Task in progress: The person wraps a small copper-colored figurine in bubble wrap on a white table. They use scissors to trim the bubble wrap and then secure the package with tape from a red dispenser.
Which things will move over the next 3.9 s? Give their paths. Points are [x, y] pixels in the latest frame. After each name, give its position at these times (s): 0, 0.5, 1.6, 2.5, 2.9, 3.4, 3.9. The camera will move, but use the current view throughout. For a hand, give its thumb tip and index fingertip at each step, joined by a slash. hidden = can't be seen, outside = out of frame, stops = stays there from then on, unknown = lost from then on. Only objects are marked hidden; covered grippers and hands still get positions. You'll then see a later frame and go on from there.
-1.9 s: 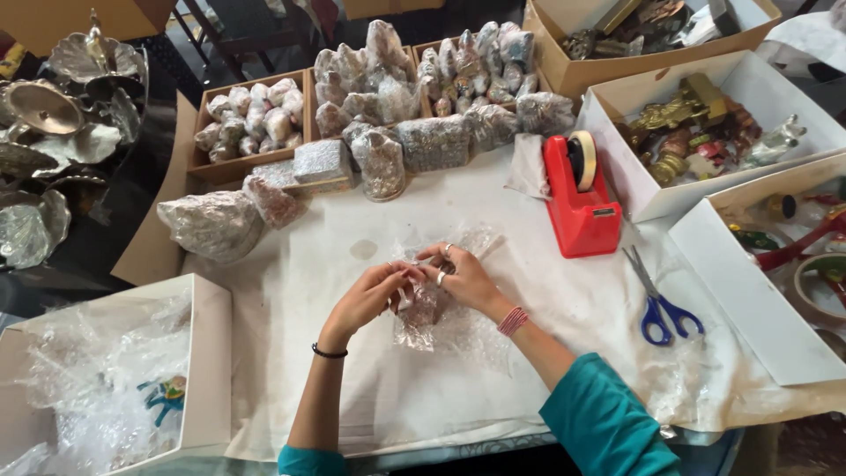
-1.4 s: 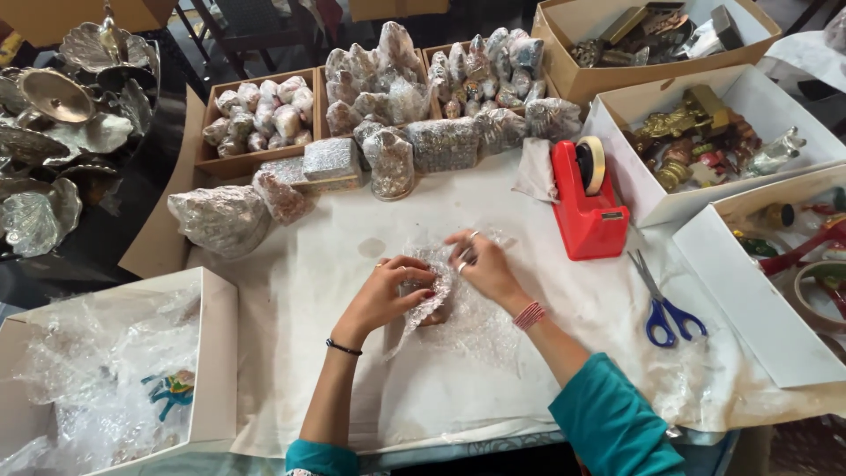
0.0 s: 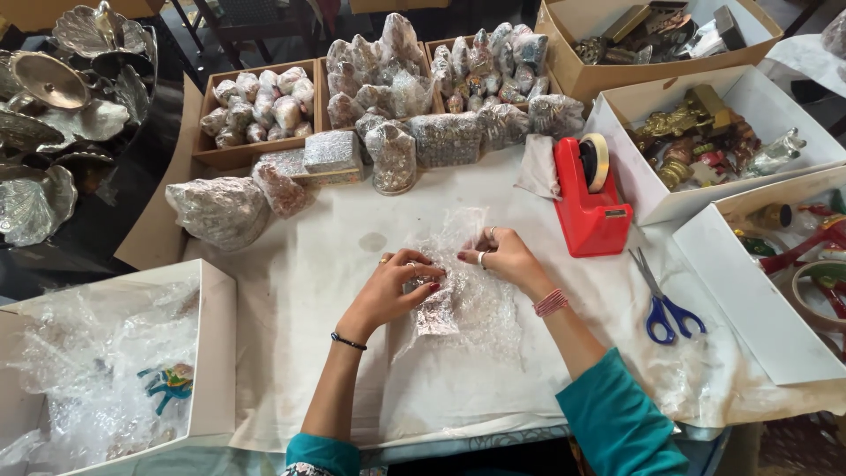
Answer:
small copper figurine: [431, 299] [430, 295] [427, 301] [423, 291] [418, 272] [418, 262] [415, 254]
clear bubble wrap sheet: [461, 288] [461, 287] [433, 303] [426, 295] [425, 274] [422, 258] [434, 250]
left hand: [434, 288]/[441, 275] [433, 288]/[440, 274] [383, 245]/[390, 237] [413, 263]/[393, 259] [398, 241]/[410, 258] [420, 257]/[430, 246] [406, 245]/[415, 239]
right hand: [461, 255]/[470, 252] [469, 245]/[469, 248] [431, 289]/[425, 283] [437, 326]/[419, 300] [442, 298]/[418, 290] [444, 288]/[429, 270] [477, 239]/[473, 235]

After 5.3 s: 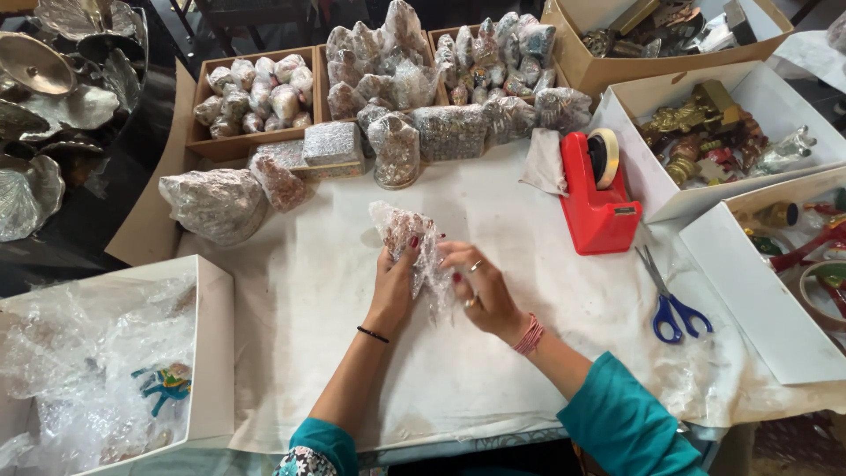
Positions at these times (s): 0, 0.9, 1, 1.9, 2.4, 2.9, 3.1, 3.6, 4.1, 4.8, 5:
small copper figurine: [407, 247] [413, 252] [414, 252] [415, 248] [415, 255] [421, 263] [427, 264] [435, 268] [445, 261] [438, 244] [433, 238]
clear bubble wrap sheet: [418, 254] [422, 256] [425, 256] [419, 252] [418, 256] [423, 260] [428, 262] [433, 266] [447, 257] [438, 243] [433, 237]
left hand: [412, 241]/[423, 230] [417, 245]/[422, 235] [420, 246]/[421, 233] [428, 260]/[426, 231] [411, 243]/[426, 233] [421, 248]/[439, 241] [426, 256]/[442, 249] [437, 257]/[449, 251] [430, 249]/[453, 254] [436, 267]/[440, 251] [440, 266]/[441, 244]
right hand: [453, 273]/[446, 266] [465, 265]/[456, 255] [456, 263]/[460, 256] [455, 287]/[444, 281] [445, 292]/[442, 238] [444, 281]/[434, 269] [452, 282]/[445, 275] [451, 288]/[432, 248] [463, 270]/[454, 264] [449, 268]/[456, 252] [455, 265]/[452, 250]

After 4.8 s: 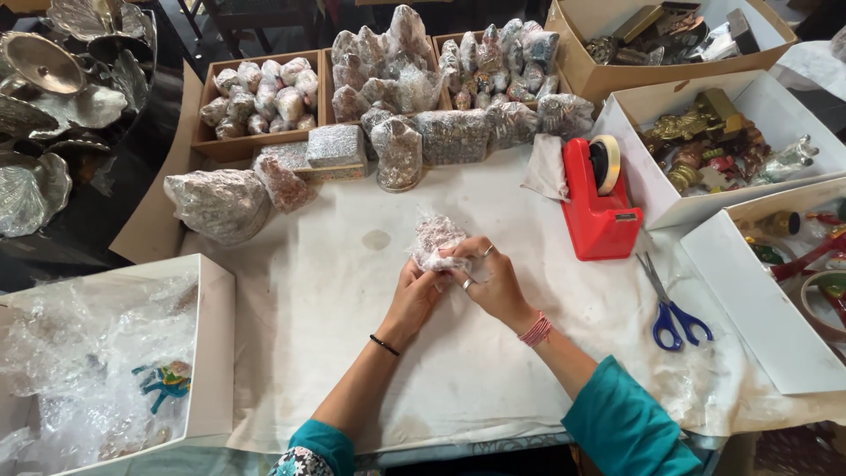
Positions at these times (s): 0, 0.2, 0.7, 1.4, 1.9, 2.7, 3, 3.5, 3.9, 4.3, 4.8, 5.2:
small copper figurine: [439, 246] [434, 240] [437, 240] [436, 242] [433, 252] [428, 252] [424, 250] [407, 249] [417, 250] [424, 253] [430, 258] [430, 258]
clear bubble wrap sheet: [439, 245] [434, 239] [436, 235] [436, 238] [430, 248] [432, 250] [432, 250] [428, 248] [446, 252] [449, 252] [458, 259] [459, 260]
left hand: [437, 269]/[441, 252] [441, 268]/[442, 245] [420, 261]/[428, 225] [415, 250]/[422, 235] [421, 252]/[445, 236] [431, 259]/[435, 243] [433, 262]/[432, 239] [413, 246]/[415, 235] [422, 249]/[424, 236] [430, 253]/[432, 245] [437, 252]/[442, 243] [438, 254]/[443, 241]
right hand: [450, 269]/[457, 253] [456, 267]/[453, 252] [461, 270]/[461, 254] [458, 278]/[457, 263] [432, 298]/[445, 258] [465, 266]/[459, 259] [455, 270]/[454, 246] [468, 244]/[474, 242] [501, 225]/[503, 203] [487, 236]/[484, 233] [496, 225]/[495, 220] [498, 221]/[508, 202]

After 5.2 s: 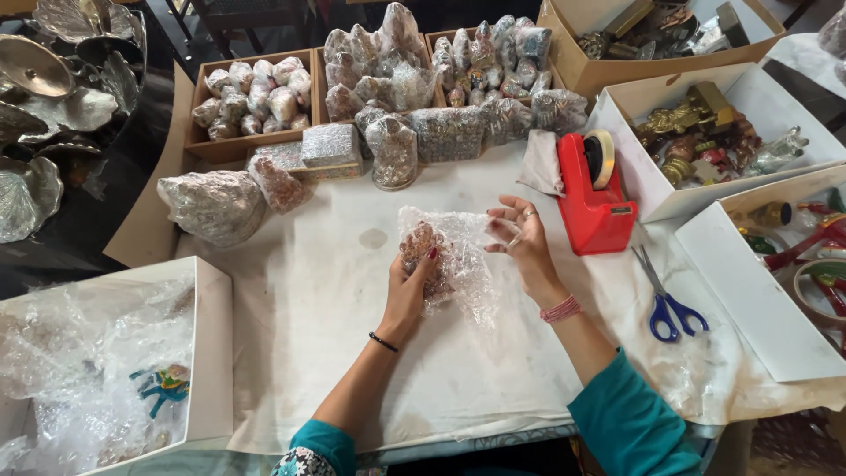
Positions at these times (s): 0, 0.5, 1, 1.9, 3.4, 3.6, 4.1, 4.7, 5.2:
small copper figurine: [424, 259] [418, 255] [409, 257] [436, 263] [436, 270] [433, 272] [435, 275] [436, 278] [441, 273]
clear bubble wrap sheet: [453, 260] [460, 251] [442, 251] [463, 251] [459, 258] [456, 261] [472, 268] [472, 268] [476, 257]
blue-handled scissors: [665, 299] [665, 299] [665, 299] [665, 299] [665, 299] [665, 299] [652, 303] [664, 303] [577, 358]
left hand: [432, 255]/[437, 241] [425, 249]/[432, 239] [417, 249]/[420, 247] [442, 257]/[446, 250] [440, 282]/[454, 255] [449, 288]/[452, 261] [451, 295]/[458, 277] [455, 294]/[455, 273] [463, 291]/[459, 271]
right hand: [491, 220]/[501, 201] [515, 206]/[502, 214] [492, 222]/[482, 238] [495, 219]/[485, 230] [472, 246]/[473, 233] [465, 259]/[453, 230] [646, 291]/[645, 277] [690, 330]/[709, 315] [609, 356]/[573, 372]

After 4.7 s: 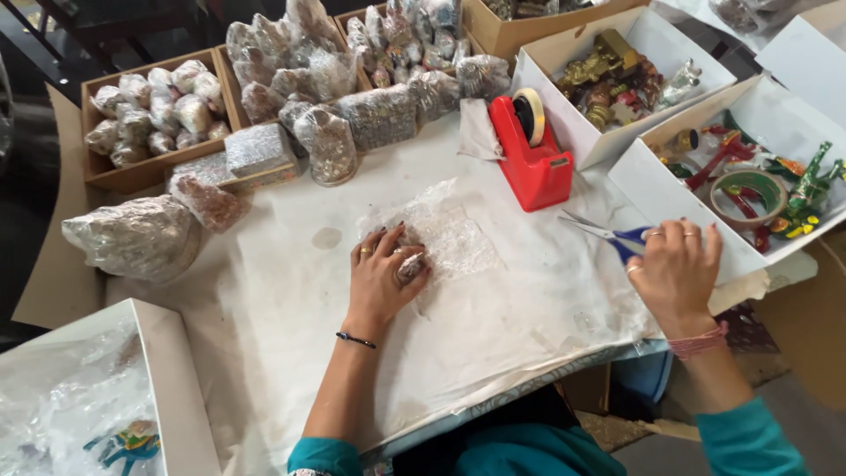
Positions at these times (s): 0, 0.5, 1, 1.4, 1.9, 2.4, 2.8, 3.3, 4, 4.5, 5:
clear bubble wrap sheet: [435, 242] [437, 230] [434, 232] [426, 233] [427, 231] [406, 257] [408, 254] [401, 254] [406, 254] [414, 265] [414, 265]
blue-handled scissors: [613, 237] [550, 303] [486, 287] [484, 287] [489, 291] [505, 315] [496, 298] [496, 295] [489, 283] [469, 252] [471, 251]
left hand: [424, 271]/[420, 250] [431, 266]/[423, 248] [432, 265]/[424, 246] [430, 267]/[423, 249] [494, 259]/[460, 229] [518, 262]/[488, 224] [485, 224]/[482, 219] [481, 216]/[481, 210] [494, 226]/[494, 218] [507, 248]/[508, 220] [508, 252]/[508, 221]
right hand: [638, 256]/[652, 239] [578, 295]/[548, 318] [509, 297]/[509, 322] [506, 300]/[505, 315] [502, 301]/[507, 318] [507, 316]/[506, 332] [504, 310]/[510, 329] [501, 310]/[524, 332] [506, 299]/[509, 315] [508, 293]/[515, 299] [512, 288]/[522, 296]

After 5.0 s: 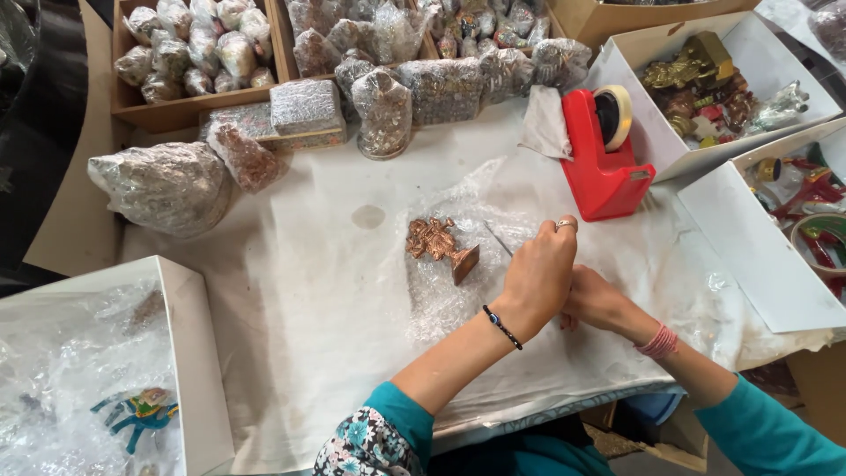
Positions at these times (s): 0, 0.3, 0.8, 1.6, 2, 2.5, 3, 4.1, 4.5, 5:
clear bubble wrap sheet: [451, 259] [452, 259] [441, 262] [439, 263] [440, 264] [433, 268] [431, 276] stops
blue-handled scissors: [508, 250] [505, 248] [503, 245] [498, 243] [489, 234] [483, 234] [487, 237] [472, 219] [470, 214] [466, 213]
left hand: [554, 261]/[561, 228] [559, 264]/[565, 223] [559, 284]/[568, 220] [557, 270]/[572, 217] [551, 252]/[573, 213] [409, 143]/[423, 149] [455, 177]/[435, 161] [459, 180]/[445, 172] stops
right hand: [546, 296]/[555, 306] [543, 284]/[553, 291] [540, 270]/[545, 270] [530, 274]/[532, 260] [528, 259]/[520, 243] [497, 257]/[515, 262] [501, 265]/[522, 259] [487, 243]/[505, 223] [487, 232]/[500, 208] [480, 232]/[494, 215]

